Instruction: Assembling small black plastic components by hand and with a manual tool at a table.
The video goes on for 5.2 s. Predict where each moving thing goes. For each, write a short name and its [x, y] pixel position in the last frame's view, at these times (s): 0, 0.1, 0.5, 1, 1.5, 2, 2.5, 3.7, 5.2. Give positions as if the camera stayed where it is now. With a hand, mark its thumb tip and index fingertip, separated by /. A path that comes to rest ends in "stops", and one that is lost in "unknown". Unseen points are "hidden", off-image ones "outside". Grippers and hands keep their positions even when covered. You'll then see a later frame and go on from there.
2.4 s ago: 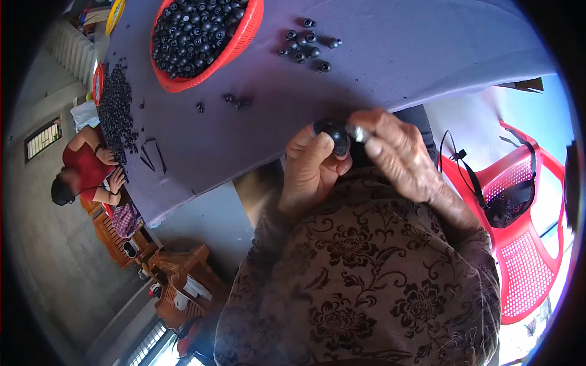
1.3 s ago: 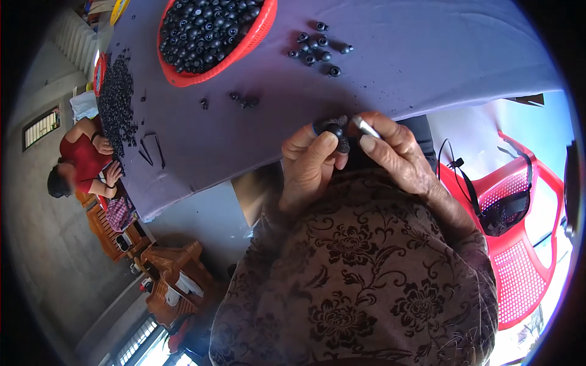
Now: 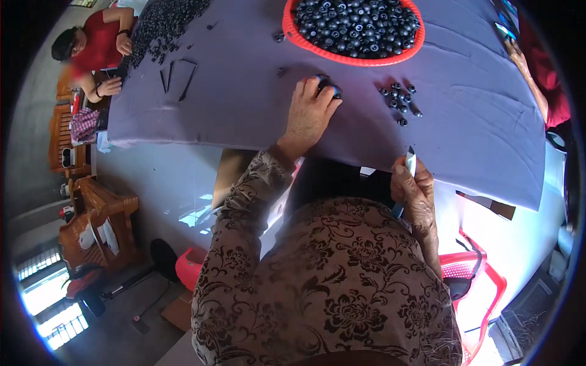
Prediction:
knife with blue and white handle: [408, 172] [409, 172] [395, 172] [385, 177] [380, 180] [391, 185] [416, 192] [413, 191] [438, 181]
round black plastic housing: [402, 122] [402, 122] [402, 122] [402, 122] [402, 122] [402, 122] [402, 135] [391, 190] [414, 176]
left hand: [338, 103]/[333, 91] [337, 108]/[332, 96] [298, 110]/[290, 103] [241, 151]/[233, 155] [254, 170]/[249, 168] [384, 133]/[377, 124] [396, 140]/[399, 134] [384, 169]/[391, 177] [401, 171]/[409, 175]
right hand: [397, 167]/[394, 167] [399, 167]/[395, 166] [385, 171]/[382, 170] [377, 175]/[374, 177] [371, 179]/[369, 182] [379, 184]/[379, 187] [405, 188]/[404, 185] [386, 193]/[394, 180] [450, 183]/[428, 161]

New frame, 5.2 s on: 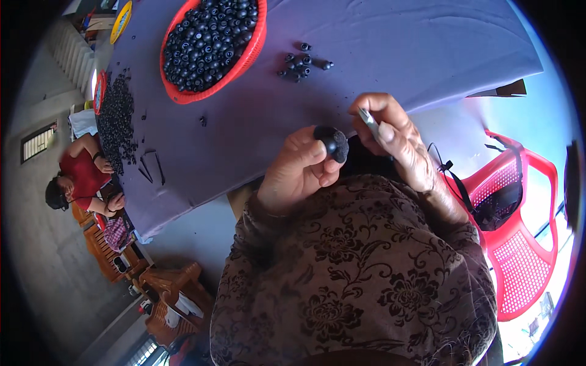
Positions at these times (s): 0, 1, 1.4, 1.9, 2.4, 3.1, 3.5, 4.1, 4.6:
knife with blue and white handle: [374, 128] [356, 163] [352, 160] [350, 153] [346, 147] [356, 129] [361, 128] [356, 161] [350, 162]
round black plastic housing: [331, 147] [345, 158] [340, 157] [338, 151] [336, 145] [340, 160] [349, 163] [344, 159] [338, 159]
left hand: [323, 147]/[340, 142] [329, 161]/[343, 137] [325, 154]/[337, 142] [324, 149]/[333, 137] [322, 145]/[329, 135] [331, 157]/[340, 155] [343, 161]/[347, 158] [326, 153]/[339, 142] [324, 160]/[338, 145]
right hand: [383, 123]/[352, 113] [355, 173]/[355, 138] [353, 171]/[352, 136] [352, 165]/[353, 127] [352, 156]/[350, 120] [342, 152]/[328, 127] [347, 137]/[337, 136] [354, 173]/[354, 137] [355, 170]/[351, 134]

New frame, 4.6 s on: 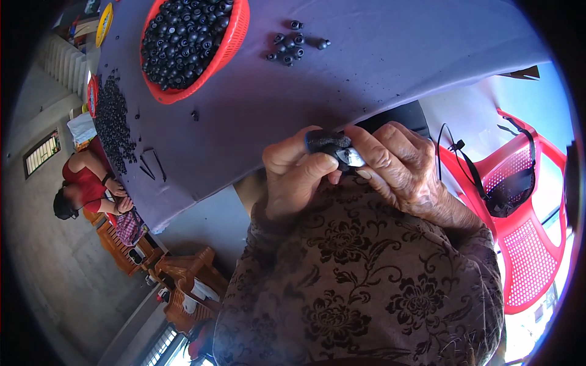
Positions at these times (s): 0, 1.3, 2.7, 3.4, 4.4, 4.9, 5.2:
knife with blue and white handle: [353, 157] [370, 140] [356, 150] [350, 150] [348, 137] [351, 151] [344, 173]
round black plastic housing: [339, 159] [346, 159] [331, 151] [333, 151] [336, 169] [331, 170] [329, 188]
left hand: [323, 157]/[339, 139] [330, 138]/[348, 157] [312, 138]/[329, 135] [310, 144]/[331, 139] [333, 158]/[338, 158] [332, 173]/[325, 165] [324, 183]/[329, 178]
right hand: [359, 165]/[354, 127] [347, 157]/[343, 145] [356, 162]/[350, 131] [351, 162]/[346, 126] [333, 158]/[327, 145] [336, 163]/[321, 154] [334, 193]/[316, 185]

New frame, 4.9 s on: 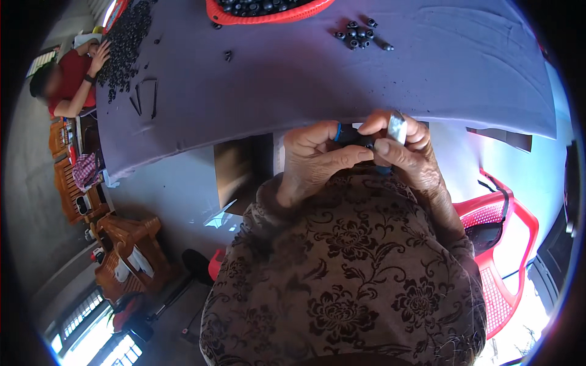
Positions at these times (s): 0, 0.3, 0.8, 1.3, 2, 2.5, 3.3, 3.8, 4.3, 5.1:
knife with blue and white handle: [395, 134] [383, 151] [385, 106] [419, 67] [425, 62] [425, 65] [431, 64] [424, 73] [422, 69] [428, 70]
round black plastic housing: [368, 145] [357, 164] hidden hidden hidden hidden hidden hidden hidden hidden
bunch of small black plastic parts: hidden hidden [213, 25] [213, 25] [217, 12] [241, 23] [290, 53] [281, 56] stops
small black plastic cap: [228, 56] [228, 56] [228, 56] [228, 56] [228, 56] [249, 56] [293, 59] [293, 73] stops
left hand: [366, 150]/[363, 140] [350, 160]/[354, 157] [250, 159]/[246, 162] [267, 160]/[260, 161] [235, 17]/[229, 11] [267, 40]/[258, 31] [302, 54]/[278, 37] [173, 39]/[168, 36] [207, 36]/[201, 37] [268, 63]/[262, 58]
right hand: [378, 140]/[365, 128] [363, 169]/[353, 153] [381, 109]/[378, 88] [416, 67]/[409, 46] [418, 64]/[414, 44] [414, 64]/[414, 44] [421, 64]/[418, 39] [430, 68]/[435, 48] [431, 64]/[431, 45] [367, 104]/[360, 92]

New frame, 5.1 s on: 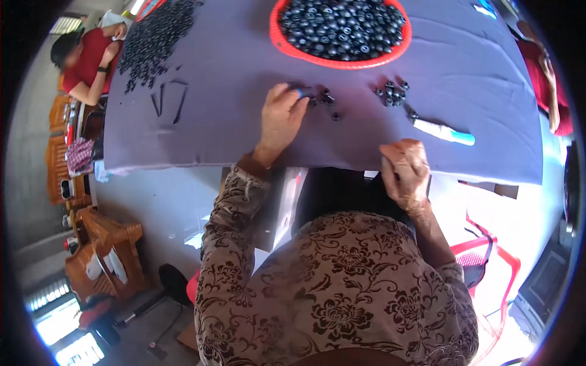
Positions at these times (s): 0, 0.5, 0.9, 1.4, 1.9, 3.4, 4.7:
left hand: [306, 101]/[302, 95] [312, 111]/[305, 100] [305, 114]/[297, 103] [304, 116]/[294, 105] [297, 107]/[291, 100] [348, 156]/[355, 140] [351, 209]/[356, 196]
right hand: [389, 156]/[387, 146] [340, 113]/[336, 103] [352, 110]/[349, 101] [332, 104]/[336, 96] [336, 98]/[337, 93] [379, 161]/[382, 153] [358, 217]/[365, 207]

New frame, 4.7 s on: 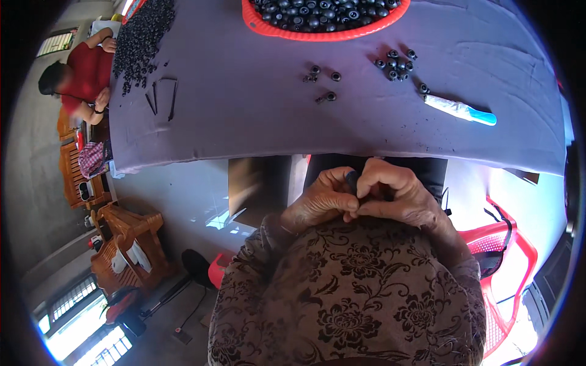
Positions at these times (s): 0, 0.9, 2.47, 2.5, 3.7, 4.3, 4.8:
small black plastic cap: hidden [316, 183] [389, 169] [389, 169] [376, 175] [367, 189] [359, 200]
tiny black plastic insert: hidden hidden [402, 169] [402, 169] [383, 175] hidden hidden
left hand: [355, 200]/[361, 184] [306, 186]/[315, 170] [376, 168]/[379, 146] [376, 168]/[379, 146] [366, 176]/[369, 120] [361, 193]/[368, 131] [356, 197]/[361, 156]
right hand: [360, 210]/[368, 200] [328, 102]/[325, 99] [397, 178]/[408, 166] [397, 178]/[408, 166] [384, 182]/[392, 171] [374, 195]/[370, 178] [365, 207]/[362, 192]

